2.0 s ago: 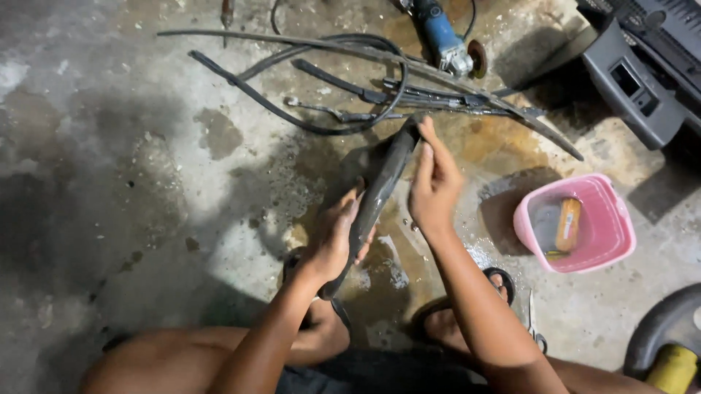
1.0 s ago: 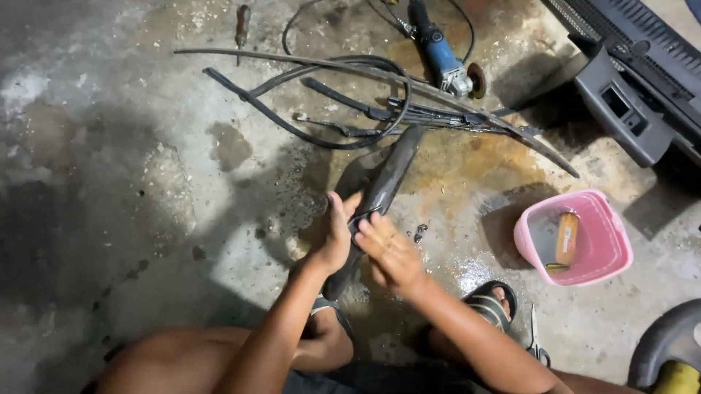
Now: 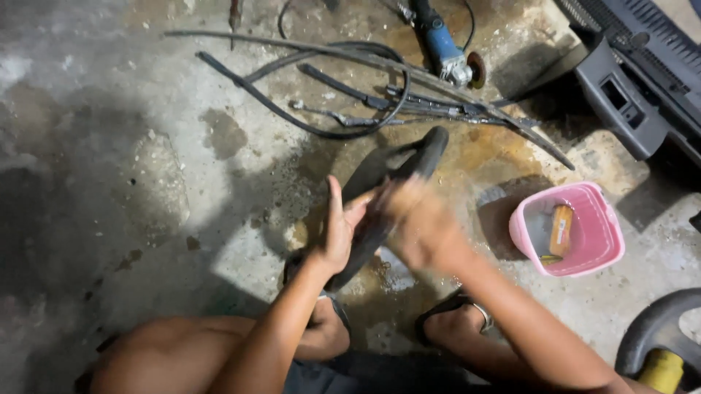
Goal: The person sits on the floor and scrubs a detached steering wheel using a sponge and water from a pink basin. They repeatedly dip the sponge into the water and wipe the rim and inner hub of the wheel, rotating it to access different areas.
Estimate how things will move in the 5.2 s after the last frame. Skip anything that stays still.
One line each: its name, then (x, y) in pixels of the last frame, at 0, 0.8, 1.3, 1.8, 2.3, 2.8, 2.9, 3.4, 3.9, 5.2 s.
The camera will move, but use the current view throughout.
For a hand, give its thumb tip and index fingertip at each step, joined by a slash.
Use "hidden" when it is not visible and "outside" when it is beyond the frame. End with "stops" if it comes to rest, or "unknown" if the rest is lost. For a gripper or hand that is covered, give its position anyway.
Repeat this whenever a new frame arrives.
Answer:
dark grey steering wheel: (378, 195) (384, 197) (397, 214) (390, 211) (391, 201) (386, 198) (384, 190) (383, 192) (380, 188) (386, 193)
small dark scrubbing sponge: (452, 209) (546, 206) (537, 242) (433, 159) hidden hidden hidden hidden hidden (424, 142)
left hand: (328, 173)/(392, 180) (405, 236)/(388, 187) (418, 257)/(409, 201) (409, 245)/(400, 196) (413, 241)/(395, 196) (401, 238)/(387, 198) (395, 241)/(383, 194) (396, 239)/(381, 191) (393, 240)/(381, 190) (407, 239)/(389, 195)
right hand: (402, 220)/(399, 225) (547, 200)/(554, 203) (531, 231)/(538, 226) (459, 179)/(435, 161) (448, 214)/(412, 186) (428, 205)/(405, 184) (420, 227)/(389, 210) (413, 226)/(385, 209) (411, 232)/(386, 219) (452, 174)/(423, 161)

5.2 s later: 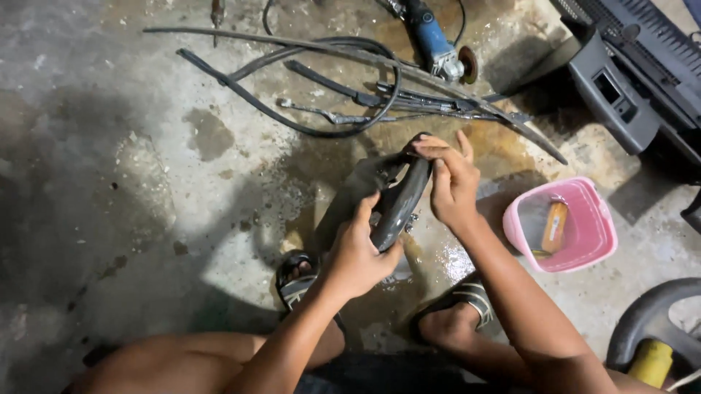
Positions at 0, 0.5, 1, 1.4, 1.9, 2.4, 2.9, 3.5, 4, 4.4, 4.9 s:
dark grey steering wheel: (379, 197) (383, 195) (394, 215) (388, 213) (384, 210) (387, 207) (387, 212) (385, 210) (385, 208) (384, 195) (390, 213)
small dark scrubbing sponge: (416, 144) (427, 149) (435, 153) hidden hidden hidden hidden hidden hidden hidden (437, 148)
left hand: (402, 245)/(382, 199) (394, 249)/(380, 206) (408, 265)/(395, 214) (402, 262)/(391, 213) (396, 262)/(384, 212) (398, 265)/(383, 211) (402, 263)/(386, 212) (393, 260)/(382, 213) (393, 256)/(376, 211) (394, 263)/(372, 210) (394, 272)/(387, 221)
right hand: (446, 176)/(416, 163) (424, 219)/(391, 215) (459, 162)/(435, 157) (450, 174)/(421, 172) (441, 178)/(413, 172) (434, 194)/(409, 186) (436, 181)/(436, 160) (456, 170)/(420, 172) (427, 186)/(396, 187) (392, 258)/(370, 254) (454, 161)/(438, 146)

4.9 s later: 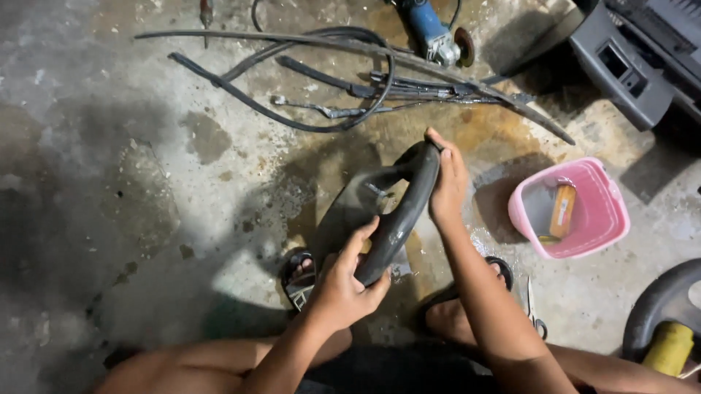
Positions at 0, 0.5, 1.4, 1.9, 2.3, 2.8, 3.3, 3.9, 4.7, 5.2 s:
dark grey steering wheel: (381, 210) (365, 202) (334, 203) (330, 194) (337, 203) (341, 192) (345, 210) (356, 203) (367, 204) (373, 200)
small dark scrubbing sponge: (429, 140) (404, 137) (356, 131) (354, 136) (352, 140) hidden hidden hidden hidden (415, 136)
left hand: (388, 270)/(378, 219) (363, 254)/(358, 194) (304, 203)/(332, 183) (284, 205)/(325, 182) (303, 212)/(330, 187) (297, 219)/(332, 185) (314, 228)/(339, 193) (327, 235)/(345, 188) (388, 253)/(359, 197) (378, 246)/(364, 199)
right hand: (447, 152)/(430, 138) (419, 152)/(389, 144) (374, 163)/(362, 144) (354, 215)/(323, 205) (367, 171)/(365, 149) (350, 231)/(325, 224) (388, 161)/(368, 146) (401, 148)/(382, 139) (397, 185)/(374, 193) (430, 150)/(408, 149)

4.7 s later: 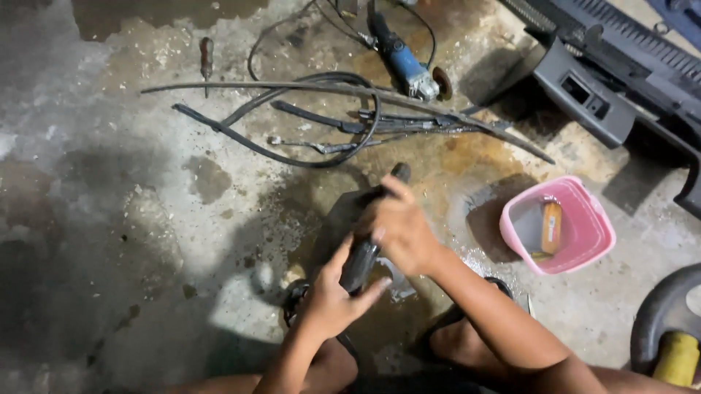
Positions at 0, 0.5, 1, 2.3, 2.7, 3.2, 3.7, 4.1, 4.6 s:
dark grey steering wheel: (361, 235) (367, 231) (352, 238) (354, 211) (362, 208) (354, 200) (348, 207) (347, 204) (360, 214)
small dark scrubbing sponge: hidden (401, 171) (476, 173) hidden hidden hidden hidden hidden (394, 151)
left hand: (383, 281)/(354, 229) (374, 274)/(358, 231) (347, 240)/(336, 213) (357, 245)/(348, 242) (366, 248)/(341, 203) (358, 244)/(348, 204) (349, 251)/(339, 204) (351, 253)/(343, 204) (363, 261)/(356, 211)
right hand: (386, 216)/(367, 225) (415, 183)/(396, 183) (489, 168)/(482, 171) (384, 229)/(355, 206) (387, 209)/(367, 191) (391, 187)/(381, 157) (369, 212)/(370, 179) (370, 219)/(369, 188) (393, 181)/(393, 158)

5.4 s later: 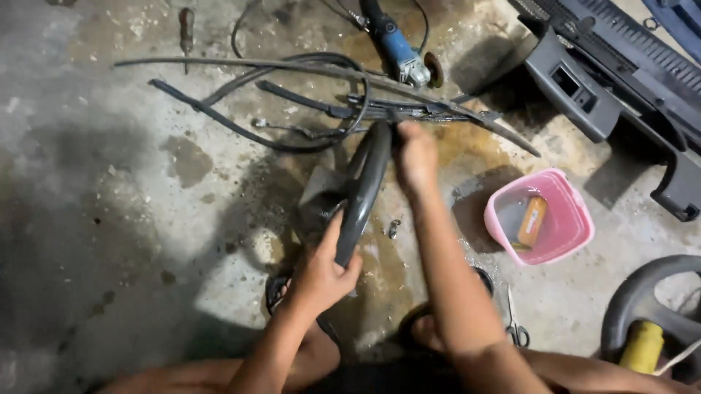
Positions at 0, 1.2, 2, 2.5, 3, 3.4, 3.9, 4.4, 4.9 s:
dark grey steering wheel: (353, 199) (312, 200) (310, 206) (308, 218) (318, 222) (316, 217) (321, 221) (335, 209) (330, 211)
small dark scrubbing sponge: (398, 135) hidden hidden hidden hidden hidden (408, 161) (512, 214) (382, 144)
left hand: (354, 251)/(342, 205) (302, 235)/(300, 186) (317, 238)/(297, 180) (314, 241)/(306, 208) (322, 244)/(316, 221) (322, 242)/(312, 229) (314, 244)/(308, 237) (321, 245)/(309, 243) (318, 215)/(324, 180)
right hand: (414, 123)/(397, 129) (365, 154)/(352, 123) (331, 192)/(314, 189) (333, 210)/(317, 206) (356, 195)/(345, 175) (357, 199)/(340, 189) (428, 161)/(420, 160) (510, 213)/(523, 215) (403, 160)/(395, 140)

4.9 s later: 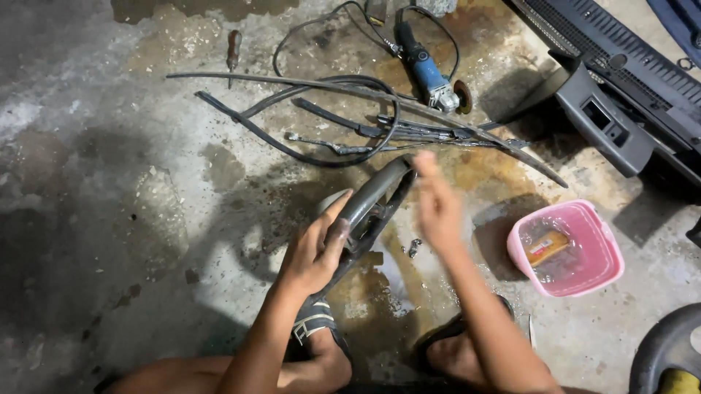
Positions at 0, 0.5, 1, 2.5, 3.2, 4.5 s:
dark grey steering wheel: (359, 221) (356, 208) (348, 213) (367, 214) (376, 213) (355, 215)
small dark scrubbing sponge: (412, 162) (331, 220) hidden hidden (422, 155) (403, 152)
left hand: (349, 223)/(356, 191) (315, 203)/(345, 204) (315, 205)/(343, 194) (355, 238)/(362, 204) (360, 244)/(363, 210) (352, 223)/(353, 197)
right hand: (431, 178)/(425, 159) (353, 222)/(346, 200) (370, 198)/(364, 175) (411, 170)/(400, 155) (429, 159)/(424, 148) (410, 160)/(409, 146)

